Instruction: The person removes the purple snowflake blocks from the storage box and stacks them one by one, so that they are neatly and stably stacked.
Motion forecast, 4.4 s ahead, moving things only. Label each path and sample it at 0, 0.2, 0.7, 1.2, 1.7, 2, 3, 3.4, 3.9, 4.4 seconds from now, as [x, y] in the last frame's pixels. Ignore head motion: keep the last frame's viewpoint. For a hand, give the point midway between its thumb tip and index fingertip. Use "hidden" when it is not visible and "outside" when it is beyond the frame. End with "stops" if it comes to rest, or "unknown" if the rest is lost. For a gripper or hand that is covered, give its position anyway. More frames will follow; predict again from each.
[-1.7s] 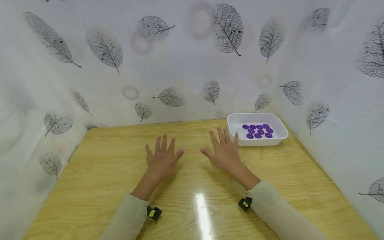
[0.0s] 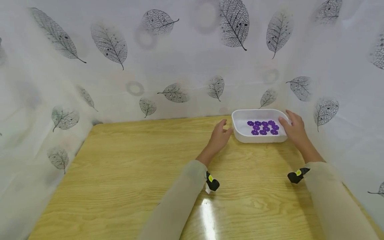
white plastic storage box: [262, 126] [262, 126] [262, 126] [262, 126] [258, 127] [254, 129] [229, 137] [219, 141] [205, 145] [197, 147]
purple snowflake block: [255, 133] [255, 133] [255, 133] [255, 133] [252, 134] [248, 136] [224, 145] [215, 149] [202, 153] [193, 155]
purple snowflake block: [256, 128] [256, 128] [256, 128] [256, 128] [253, 129] [249, 131] [227, 139] [218, 142] [205, 146] [196, 148]
purple snowflake block: [251, 123] [251, 123] [251, 123] [251, 123] [248, 125] [244, 126] [221, 134] [212, 137] [200, 141] [191, 143]
left hand: [230, 123] [232, 122] [235, 121] [236, 123] [232, 125] [227, 126] [201, 137] [191, 141] [176, 146] [166, 149]
right hand: [285, 113] [288, 113] [290, 119] [292, 122] [287, 124] [283, 126] [258, 135] [248, 139] [234, 144] [224, 146]

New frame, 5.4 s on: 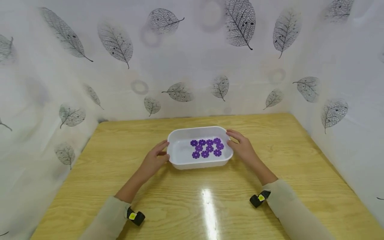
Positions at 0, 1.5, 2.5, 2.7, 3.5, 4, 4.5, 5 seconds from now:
purple snowflake block: [196, 155] [196, 155] [196, 155] [196, 155] [197, 154] [197, 155] [198, 153] [194, 141]
left hand: [168, 149] [196, 155] [196, 156] [196, 156] [198, 156] [199, 156] [199, 156] [196, 144]

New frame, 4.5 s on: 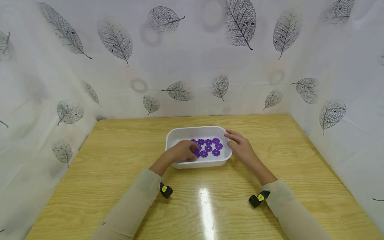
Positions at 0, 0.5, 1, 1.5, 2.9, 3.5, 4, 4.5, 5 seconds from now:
purple snowflake block: [197, 153] [193, 140] [174, 141] [155, 144] [149, 153] hidden hidden [149, 153] [149, 153]
left hand: [198, 155] [195, 143] [175, 142] [156, 145] [150, 152] [165, 143] [186, 140] [198, 145] [198, 149]

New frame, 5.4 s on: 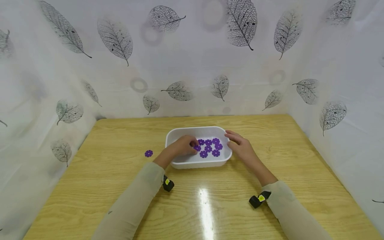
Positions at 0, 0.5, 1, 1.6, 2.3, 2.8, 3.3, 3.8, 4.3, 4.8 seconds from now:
purple snowflake block: [197, 148] [197, 148] [198, 147] [200, 143] [185, 140] [173, 141] [160, 142] [150, 148] [147, 152] [148, 152]
left hand: [197, 150] [197, 150] [198, 149] [200, 145] [186, 142] [174, 142] [160, 143] [150, 148] [147, 152] [147, 153]

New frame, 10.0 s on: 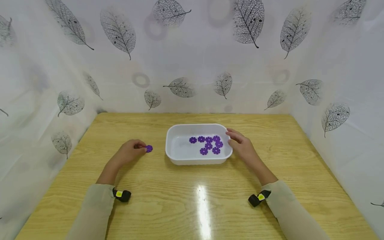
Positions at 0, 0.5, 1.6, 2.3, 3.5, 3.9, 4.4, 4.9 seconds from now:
left hand: [146, 148] [147, 144] [190, 135] [191, 138] [194, 143] [196, 144] [197, 145] [198, 142]

